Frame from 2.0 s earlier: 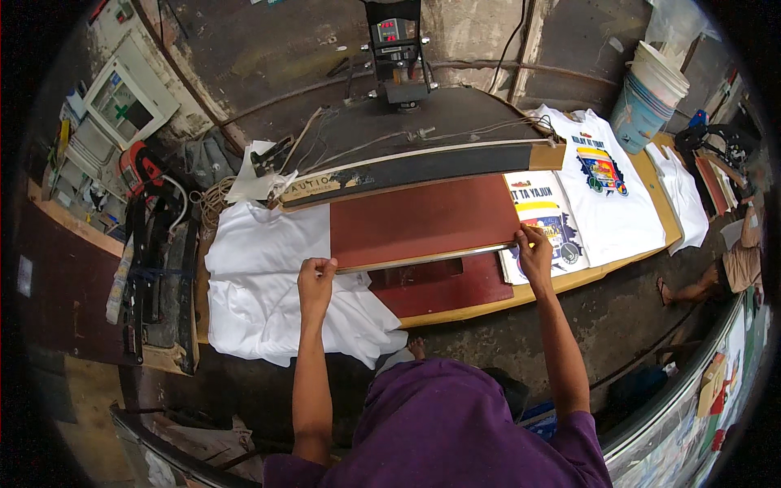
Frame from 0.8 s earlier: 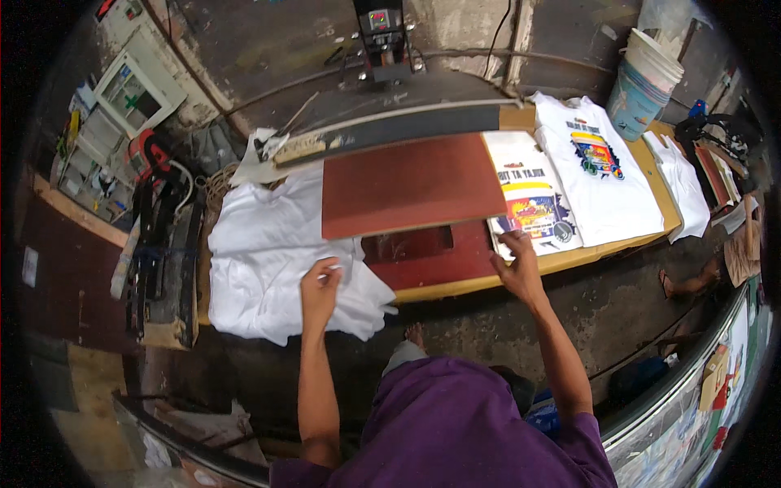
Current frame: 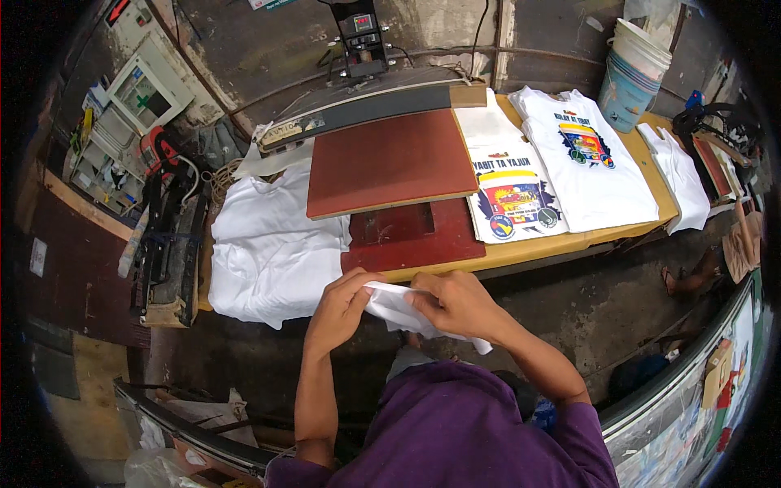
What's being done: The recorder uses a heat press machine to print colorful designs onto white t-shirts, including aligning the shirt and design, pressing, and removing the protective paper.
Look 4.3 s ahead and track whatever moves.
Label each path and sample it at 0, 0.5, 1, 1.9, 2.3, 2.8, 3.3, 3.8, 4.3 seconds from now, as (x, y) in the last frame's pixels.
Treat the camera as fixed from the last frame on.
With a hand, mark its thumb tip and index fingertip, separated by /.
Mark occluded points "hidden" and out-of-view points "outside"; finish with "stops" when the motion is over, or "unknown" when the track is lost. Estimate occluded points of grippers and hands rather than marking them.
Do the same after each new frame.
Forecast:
plain white t-shirt: (400, 310) (434, 279) (383, 212) (399, 305) (387, 250) (387, 237) (396, 302) (395, 282) (400, 260)
left hand: (375, 290)/(383, 283) (320, 298)/(322, 287) (286, 211)/(290, 211) (278, 291)/(279, 278) (270, 235)/(273, 220) (297, 255)/(300, 244) (281, 297)/(282, 288) (280, 288)/(267, 252) (295, 287)/(278, 246)
right hand: (417, 299)/(424, 293) (554, 249)/(551, 236) (486, 165)/(485, 169) (541, 235)/(536, 219) (529, 171)/(528, 153) (492, 220)/(486, 209) (527, 244)/(527, 235) (538, 233)/(542, 195) (528, 232)/(527, 186)

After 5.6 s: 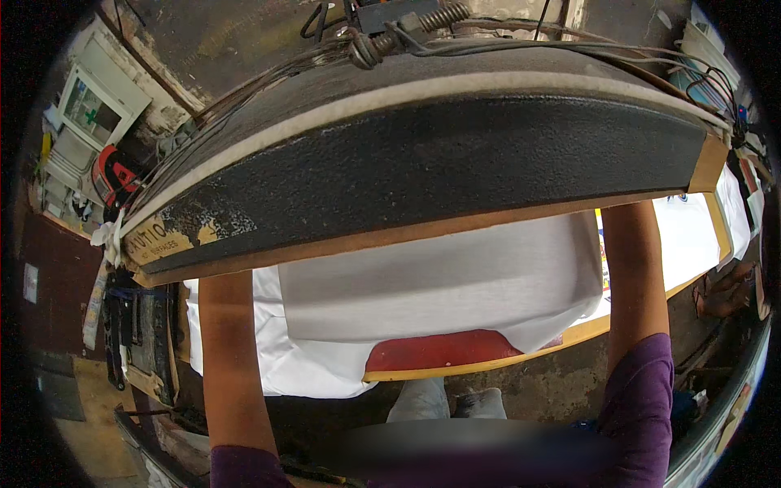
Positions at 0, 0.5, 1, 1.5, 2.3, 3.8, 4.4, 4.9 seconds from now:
plain white t-shirt: (433, 281) (432, 261) (433, 285) (404, 280) (477, 283) (454, 379) stops
printed transfer paper sheet: (624, 268) (624, 268) (624, 268) (624, 268) (624, 268) (656, 406) outside (471, 313)
left hand: (248, 242)/(257, 234) (279, 270)/(291, 252) (310, 235)/(334, 228) (293, 258)/(286, 218) (269, 267)/(270, 241) (569, 418)/(561, 375) (395, 477)/(393, 437) (373, 379)/(358, 335)
right hand: (563, 142)/(552, 140) (582, 221)/(575, 205) (585, 241)/(579, 230) (587, 202)/(577, 200) (596, 230)/(588, 185) (657, 425)/(663, 408) (680, 426)/(686, 398) (571, 350)/(571, 327)

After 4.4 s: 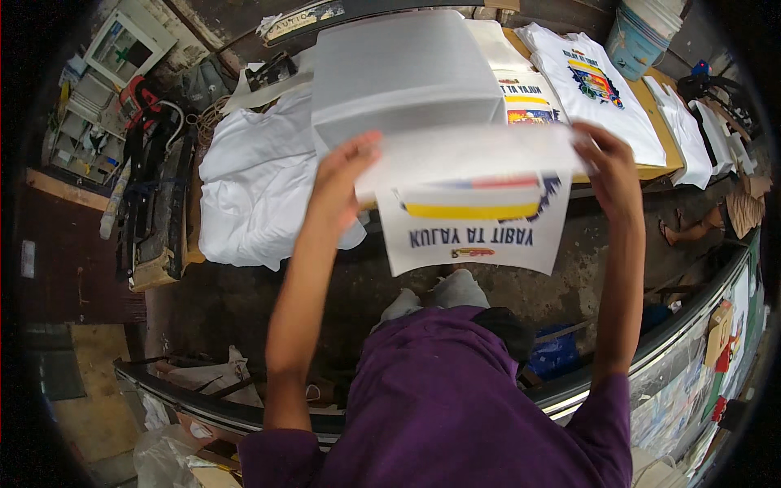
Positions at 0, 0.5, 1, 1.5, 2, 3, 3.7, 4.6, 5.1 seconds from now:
printed transfer paper sheet: (470, 189) (418, 94) (402, 63) (401, 63) (398, 68) (399, 57) stops
black heat press lid with handle: (372, 7) (372, 7) (372, 7) (372, 7) (372, 7) (372, 7) (372, 7) (372, 7) (390, 19)
left hand: (378, 158)/(376, 134) (362, 159)/(352, 134) (335, 96)/(334, 86) (375, 89)/(362, 65) (411, 97)/(404, 81) unknown
right hand: (587, 143)/(582, 128) (501, 145)/(498, 132) (479, 66)/(476, 58) (434, 78)/(441, 56) (434, 88)/(442, 67) (458, 119)/(465, 89) (466, 121)/(475, 91) outside unknown

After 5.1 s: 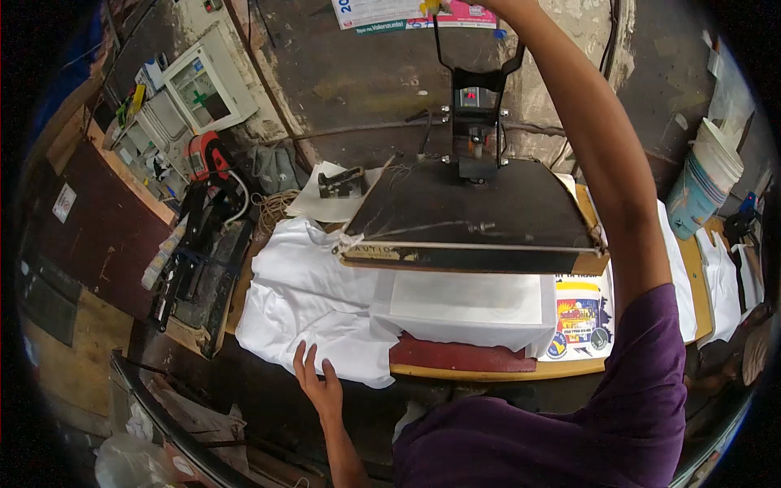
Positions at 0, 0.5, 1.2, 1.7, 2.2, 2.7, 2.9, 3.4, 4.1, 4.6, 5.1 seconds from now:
black heat press lid with handle: (473, 213) (453, 238) (461, 250) (470, 251) stops
left hand: (326, 362)/(316, 347) (490, 240)/(493, 225) (483, 268)/(493, 246) (479, 262)/(482, 255) (461, 247)/(460, 253) (467, 257)/(464, 264) (467, 263)/(462, 271) (473, 269)/(470, 274) (474, 274)/(471, 279) (475, 266)/(470, 273) (466, 255)/(457, 269)
right hand: outside (468, 258)/(473, 250) (457, 277)/(462, 253) (525, 349)/(534, 330) (620, 381)/(624, 372) (543, 199)/(543, 189) (509, 147)/(508, 140) (496, 133)/(493, 129) (494, 125)/(492, 140) (513, 117)/(516, 127) (658, 373)/(664, 372)

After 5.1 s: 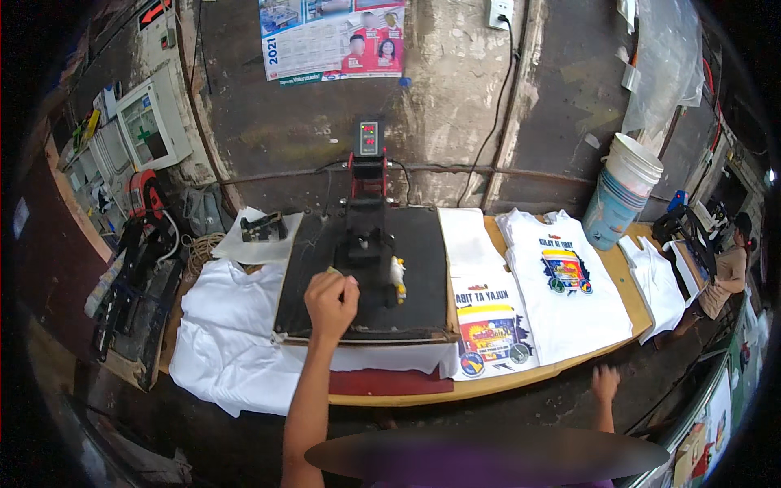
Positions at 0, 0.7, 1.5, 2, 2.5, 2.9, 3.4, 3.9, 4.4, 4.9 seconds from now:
black heat press lid with handle: (364, 274) (382, 281) (375, 286) (378, 287) (380, 290) (380, 288) (381, 287) (385, 280) (385, 277) (382, 273)
left hand: (354, 280)/(347, 293) (341, 262)/(341, 269) (339, 260)/(339, 265) (338, 256)/(337, 259) (338, 257)/(339, 261) (339, 258)/(339, 263) (336, 260)/(337, 264) stops
right hand: (597, 374)/(604, 371) outside/(628, 486) outside outside outside outside outside stops

